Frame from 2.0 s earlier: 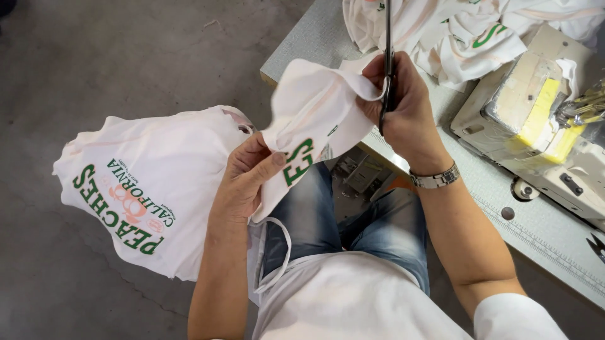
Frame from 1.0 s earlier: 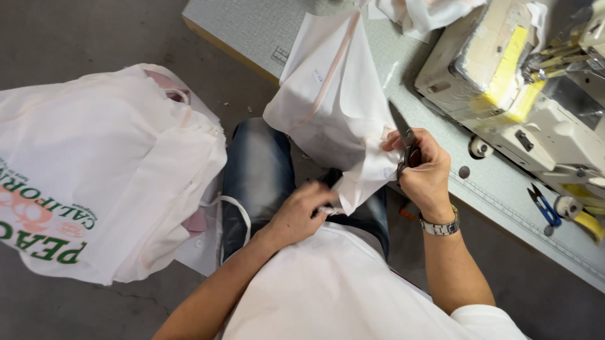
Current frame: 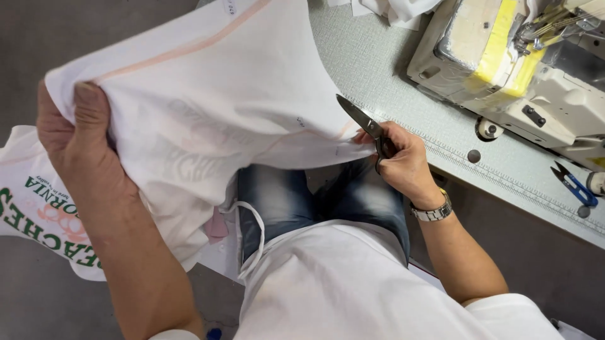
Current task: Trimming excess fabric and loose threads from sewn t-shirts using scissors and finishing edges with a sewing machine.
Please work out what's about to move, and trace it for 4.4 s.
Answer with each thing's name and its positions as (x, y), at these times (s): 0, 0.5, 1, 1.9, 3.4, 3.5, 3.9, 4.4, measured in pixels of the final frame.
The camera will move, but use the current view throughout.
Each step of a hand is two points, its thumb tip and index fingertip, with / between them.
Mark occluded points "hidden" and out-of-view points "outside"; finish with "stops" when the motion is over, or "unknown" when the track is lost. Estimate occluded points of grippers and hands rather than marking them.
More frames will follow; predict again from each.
black-handled metal scissors: (374, 130) (353, 72) (303, 139) (255, 113) hidden (12, 95) (214, 164) (334, 66)
white printed t-shirt piece: (217, 109) (186, 123) (179, 216) (169, 219) outside outside (65, 203) (79, 194)
white printed t-shirt piece: hidden outside outside outside outside outside outside (314, 15)
left hand: (86, 82)/(92, 82) (65, 136)/(73, 129) (81, 259)/(93, 248) (63, 284)/(68, 272) unknown
right hand: (386, 162)/(362, 142) (360, 83)/(326, 73) (293, 135)/(274, 146) (250, 114)/(236, 126) (107, 23)/(82, 21) (112, 69)/(75, 74) (262, 151)/(213, 146) (358, 107)/(344, 75)

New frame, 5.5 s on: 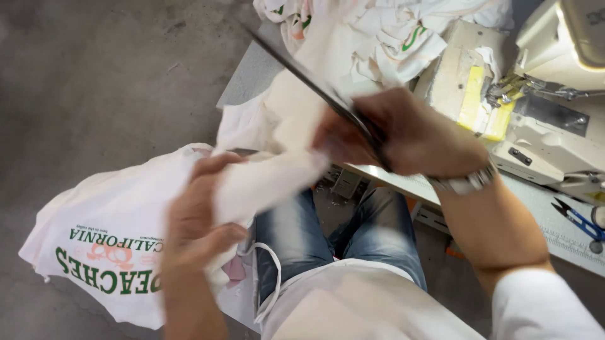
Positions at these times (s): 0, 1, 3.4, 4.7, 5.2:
black-handled metal scissors: (340, 106) (410, 193) (240, 95) (234, 219) (221, 214)
white printed t-shirt piece: (279, 132) (323, 171) outside (115, 236) (118, 235)
left hand: (233, 206)/(220, 168) (251, 198)/(216, 179) outside (200, 208)/(190, 201) (201, 207)/(199, 205)
right hand: (325, 157)/(315, 141) (401, 212)/(392, 203) (212, 113)/(248, 111) (239, 231)/(222, 218) (219, 254)/(206, 203)

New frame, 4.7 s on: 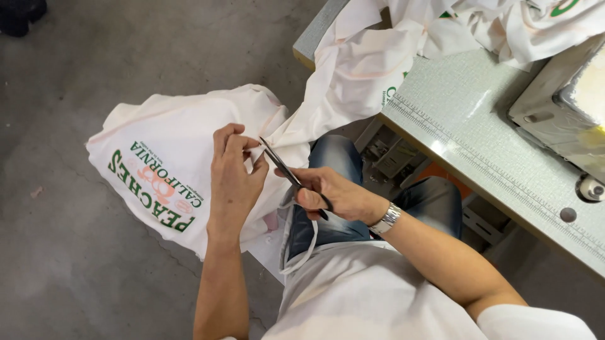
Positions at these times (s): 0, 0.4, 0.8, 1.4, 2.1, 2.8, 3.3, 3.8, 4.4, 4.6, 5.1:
black-handled metal scissors: (293, 178) (280, 168) (288, 166) (368, 98) (317, 208) (478, 57) (566, 30) (378, 127) (390, 196) (383, 199) (377, 160)
white printed t-shirt piece: (175, 165) (178, 165) (181, 165) (194, 166) stops
white printed t-shirt piece: (354, 76) (354, 76) (354, 76) (351, 100) (359, 151) (331, 98) (386, 112) (355, 161) (349, 168) (354, 179) (344, 173)
left hand: (258, 157)/(250, 147) (260, 156)/(259, 153) (281, 143)/(280, 138) (352, 213)/(357, 210) (313, 136)/(318, 137) (292, 147)/(297, 139) (284, 196)/(282, 192) (339, 182)/(346, 164) (340, 185)/(351, 159) (346, 196)/(352, 169) (342, 196)/(348, 210)
right hand: (300, 193)/(278, 172) (272, 210)/(265, 153) (281, 207)/(273, 159) (343, 121)/(354, 106) (312, 220)/(307, 192) (388, 69)/(418, 34) (517, 2)/(551, 12) (365, 157)/(356, 134) (415, 246)/(368, 194) (401, 243)/(355, 191) (370, 216)/(357, 157)

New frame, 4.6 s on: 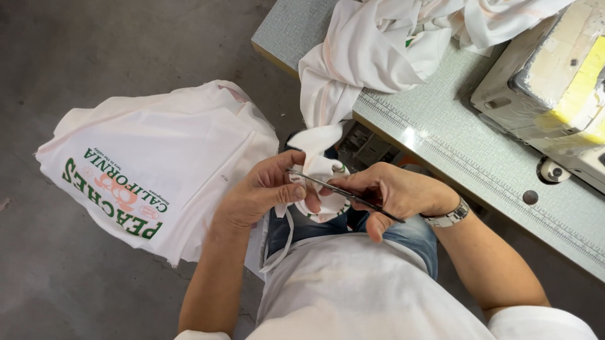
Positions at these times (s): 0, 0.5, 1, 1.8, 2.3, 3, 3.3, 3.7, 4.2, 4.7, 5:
black-handled metal scissors: (348, 195) (338, 155) (272, 162) (352, 7) (241, 10) (252, 115) (262, 108) (289, 118) (271, 158) (270, 161) (318, 114)
white printed t-shirt piece: (320, 175) (309, 170) (279, 222) (218, 133) outside (145, 171) (135, 181) (140, 167) (148, 169) (151, 166) (175, 163)
white printed t-shirt piece: (373, 47) (373, 47) (373, 47) (373, 47) (373, 47) (373, 47) (373, 47) (373, 47) (373, 47) (373, 47) (356, 57)
left hand: (309, 194)/(315, 165) (305, 194)/(312, 209) (192, 256)/(224, 275) (24, 151)/(28, 142) unknown
right hand: (366, 239)/(322, 187) (333, 213)/(318, 153) (287, 216)/(256, 155) (336, 70)/(341, 62) (211, 28)/(211, 34) (268, 130)/(257, 112) (268, 136)/(264, 111) (283, 167)/(283, 119) (269, 193)/(261, 154) (263, 197)/(261, 155) (308, 145)/(316, 108)

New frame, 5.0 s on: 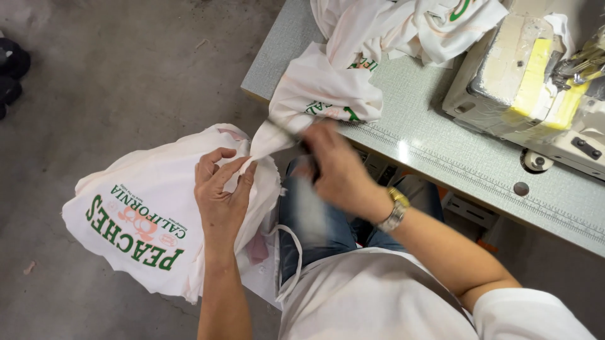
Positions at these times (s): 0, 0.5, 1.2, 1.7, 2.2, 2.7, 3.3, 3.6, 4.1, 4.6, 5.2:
black-handled metal scissors: (301, 144) (371, 76) (410, 166) (411, 178) (373, 165) (347, 167) (362, 163) (375, 139) (354, 106) (339, 119) (353, 213)
white printed t-shirt piece: (317, 94) (299, 144) (387, 150) (395, 148) (333, 196) (287, 192) (310, 163) (319, 174) (357, 179) (330, 192) (332, 194)
left hand: (254, 164)/(251, 156) (228, 194)/(229, 194) (324, 171)/(322, 159) (340, 149)/(335, 138) (373, 181)/(344, 152) (293, 182)/(294, 175) (334, 160)/(331, 156) (318, 173)/(310, 173) (311, 195)/(323, 189) (302, 196)/(311, 189) (304, 216)/(310, 189)
right hand: (296, 172)/(298, 139) (372, 110)/(380, 101) (449, 180)/(422, 162) (443, 183)/(424, 161) (362, 190)/(346, 163) (351, 191)/(357, 188) (364, 196)/(361, 150) (369, 168)/(365, 157) (350, 135)/(352, 138) (347, 152)/(340, 112) (369, 239)/(333, 218)

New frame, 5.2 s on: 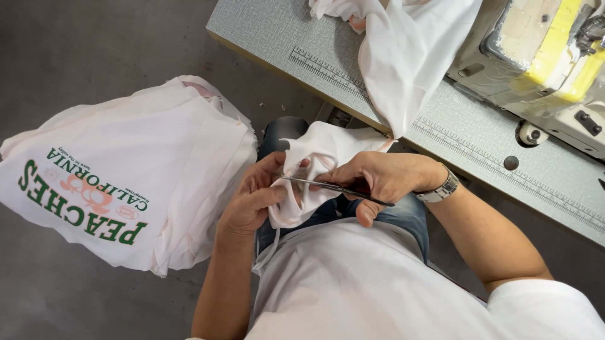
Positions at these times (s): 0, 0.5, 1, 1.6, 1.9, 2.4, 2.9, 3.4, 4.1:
black-handled metal scissors: (340, 190) (332, 198) (320, 213) (357, 104) (346, 22) (213, 135) (200, 184) (252, 152) (284, 164)
white printed t-shirt piece: (317, 165) (326, 177) (336, 176) (209, 181) (172, 117) (109, 184) (111, 192) (119, 188) (108, 189)
left hand: (284, 191)/(291, 159) (285, 159)/(329, 165) (320, 181)/(319, 180) (109, 201)/(79, 198) outside (122, 262)/(110, 260) (239, 242)/(242, 236) (185, 235)/(183, 231) (245, 145)/(242, 145)
right hand: (359, 222)/(316, 193) (355, 244)/(324, 212) (358, 267)/(312, 220) (353, 137)/(347, 129) (316, 14)/(316, 34) (219, 142)/(213, 139) (220, 181)/(190, 176) (254, 179)/(253, 165) (284, 192)/(272, 157)

